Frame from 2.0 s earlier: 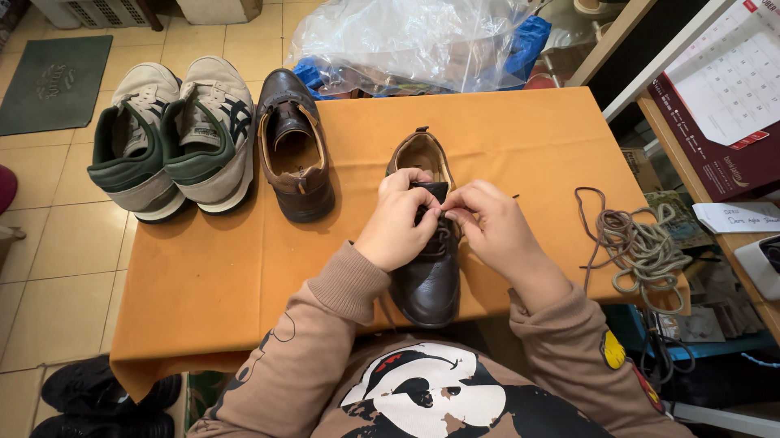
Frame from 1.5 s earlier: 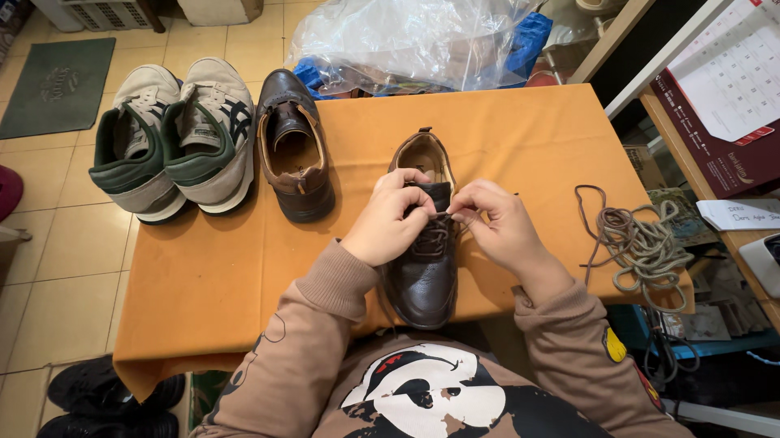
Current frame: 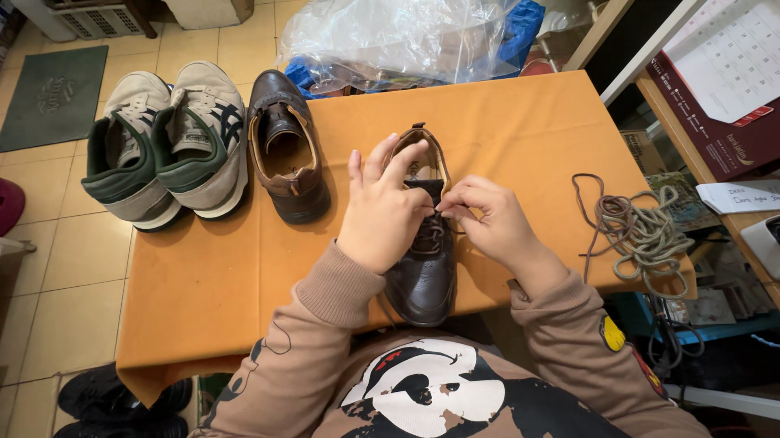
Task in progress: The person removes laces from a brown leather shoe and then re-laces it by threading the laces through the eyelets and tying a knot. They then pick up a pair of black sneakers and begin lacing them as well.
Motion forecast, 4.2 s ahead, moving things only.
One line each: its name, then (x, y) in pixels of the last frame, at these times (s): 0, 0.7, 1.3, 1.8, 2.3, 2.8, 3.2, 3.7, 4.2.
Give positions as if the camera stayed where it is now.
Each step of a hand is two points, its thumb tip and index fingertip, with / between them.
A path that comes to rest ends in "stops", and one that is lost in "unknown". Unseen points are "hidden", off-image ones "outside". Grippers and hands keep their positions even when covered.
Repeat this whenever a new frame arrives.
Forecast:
brown shoelace: (429, 227) (431, 227) (424, 224) (416, 224) (414, 221) (428, 218) (415, 225) stops
left hand: (427, 210)/(426, 209) (430, 214)/(432, 209) (410, 185)/(408, 183) (383, 185)/(383, 180) (373, 177)/(377, 183) (409, 220)/(408, 190) (395, 210)/(403, 201) (392, 212)/(398, 204) (396, 214)/(399, 205)
right hand: (449, 209)/(442, 205) (451, 212)/(446, 206) (456, 217)/(452, 209) (444, 217)/(439, 189) (476, 152)/(480, 141) (472, 151)/(494, 108) (428, 200)/(424, 192) (413, 216)/(415, 212) (425, 212)/(420, 201)

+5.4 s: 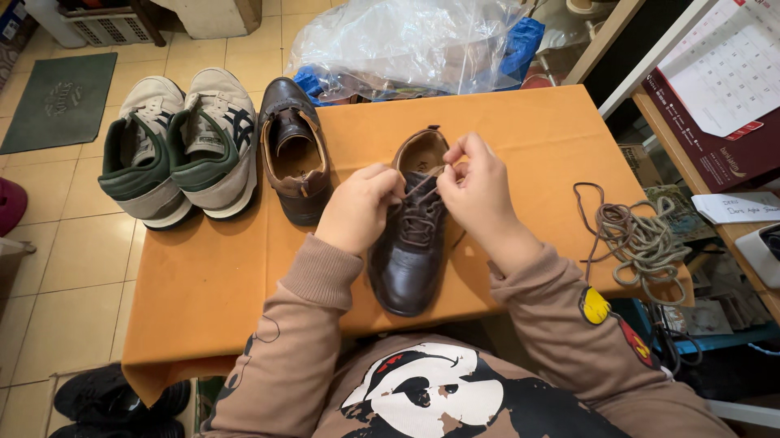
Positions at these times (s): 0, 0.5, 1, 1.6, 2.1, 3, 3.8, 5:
dark brown leather shoe: (414, 224) (405, 203) stops
brown shoelace: (419, 209) (407, 193) (413, 191) (417, 198) (414, 203) (416, 201) (432, 200) (413, 207)
left hand: (391, 198)/(397, 193) (376, 175)/(384, 166) (389, 183)/(393, 175) (390, 192)/(392, 183) (406, 207)/(402, 186) (411, 195)/(403, 181) (406, 189)/(399, 177) (401, 196)/(403, 191)
right hand: (447, 167)/(447, 157) (403, 158)/(410, 155) (455, 126)/(459, 112) (466, 115)/(473, 116) (423, 197)/(427, 182) (431, 196)/(432, 198) (572, 214)/(564, 237) (426, 205)/(421, 181)

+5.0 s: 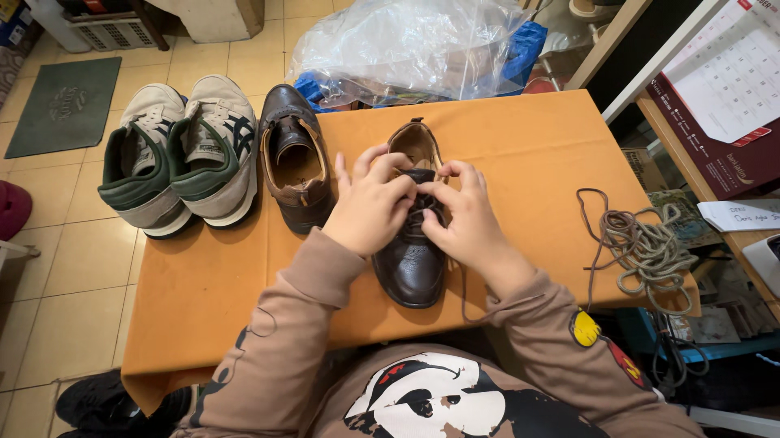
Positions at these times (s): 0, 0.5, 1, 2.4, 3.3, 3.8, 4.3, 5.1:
brown shoelace: (416, 217) (417, 217) (408, 214) (415, 216) (402, 206) (427, 216) (416, 220) (421, 223)
left hand: (404, 206)/(405, 201) (406, 217)/(403, 212) (277, 208)/(278, 207) (401, 213)/(400, 215) (349, 174)/(357, 176) (422, 206)/(419, 209) (400, 197)/(400, 197) (415, 218)/(417, 211)
right hand: (429, 215)/(424, 191) (423, 219)/(419, 194) (425, 221)/(422, 182) (424, 224)/(425, 200) (423, 218)/(435, 198) (452, 208)/(433, 204) (442, 205)/(435, 208) (442, 220)/(433, 209)

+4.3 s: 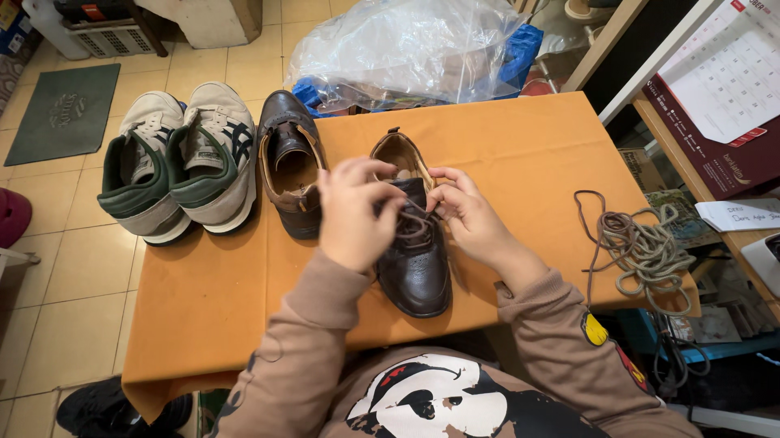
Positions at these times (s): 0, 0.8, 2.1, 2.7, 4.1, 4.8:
left hand: (397, 200)/(397, 200) (412, 221)/(414, 213) (390, 233)/(397, 221) (374, 220)/(388, 209) (391, 221)/(398, 211) (390, 223)/(396, 210)
right hand: (440, 208)/(432, 211) (440, 222)/(431, 212) (415, 227)/(418, 209) (431, 213)/(430, 221) (423, 217)/(426, 215) (452, 213)/(454, 204)

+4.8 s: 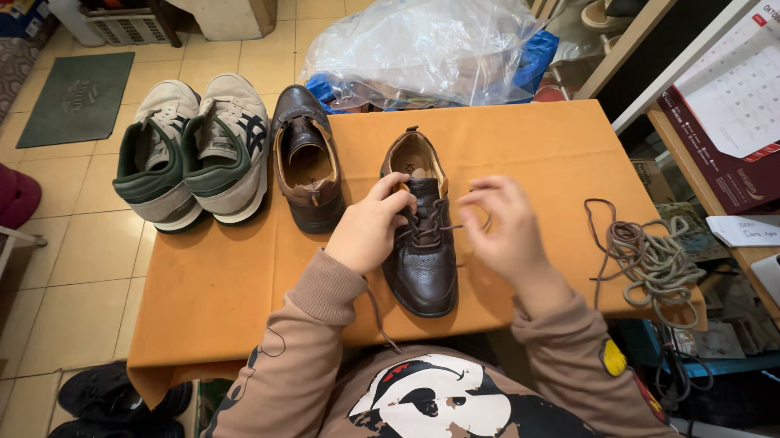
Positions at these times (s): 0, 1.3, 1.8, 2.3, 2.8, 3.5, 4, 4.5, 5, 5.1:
brown shoelace: (428, 229) (424, 234) (426, 232) (433, 229) (433, 226) (417, 225) (438, 226) (413, 221) (438, 227) (435, 227)
left hand: (402, 221)/(409, 208) (411, 245)/(407, 239) (414, 243)/(418, 239) (418, 227)/(421, 227) (423, 236)/(420, 217) (390, 202)/(382, 204) (427, 217)/(427, 212) (358, 184)/(358, 179) (432, 225)/(433, 220) (426, 219)/(424, 216)
right hand: (465, 214)/(467, 204) (438, 242)/(441, 215) (439, 242)/(441, 216) (431, 246)/(429, 214) (435, 243)/(432, 207) (433, 238)/(435, 200) (434, 240)/(432, 199) (438, 239)/(436, 198) (449, 217)/(437, 204) (448, 217)/(439, 205)

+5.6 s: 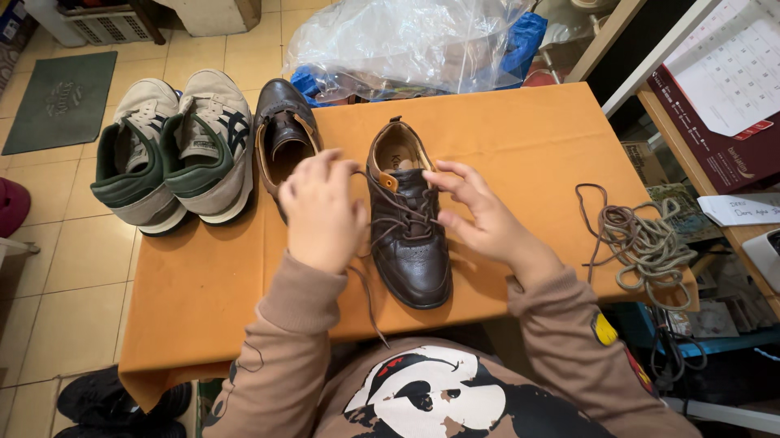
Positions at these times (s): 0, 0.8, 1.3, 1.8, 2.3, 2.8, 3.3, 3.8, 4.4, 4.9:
brown shoelace: (402, 221) (424, 228) (430, 222) (423, 218) (427, 223) (423, 226) (422, 224) (404, 225) (355, 245) (372, 263)
left hand: (357, 202)/(360, 176) (419, 224)/(417, 217) (419, 223)/(418, 217) (412, 200)/(411, 193) (413, 222)/(410, 213) (420, 231)/(415, 214) (414, 217)/(412, 207) (385, 184)/(382, 188) (181, 231)/(203, 240) (339, 212)/(350, 210)
right hand: (443, 221)/(430, 189) (439, 226)/(440, 220) (422, 235)/(442, 208) (430, 228)/(442, 212) (435, 225)/(439, 221) (432, 221)/(435, 223) (418, 240)/(440, 217) (425, 234)/(442, 216) (445, 223)/(439, 203) (383, 296)/(371, 282)

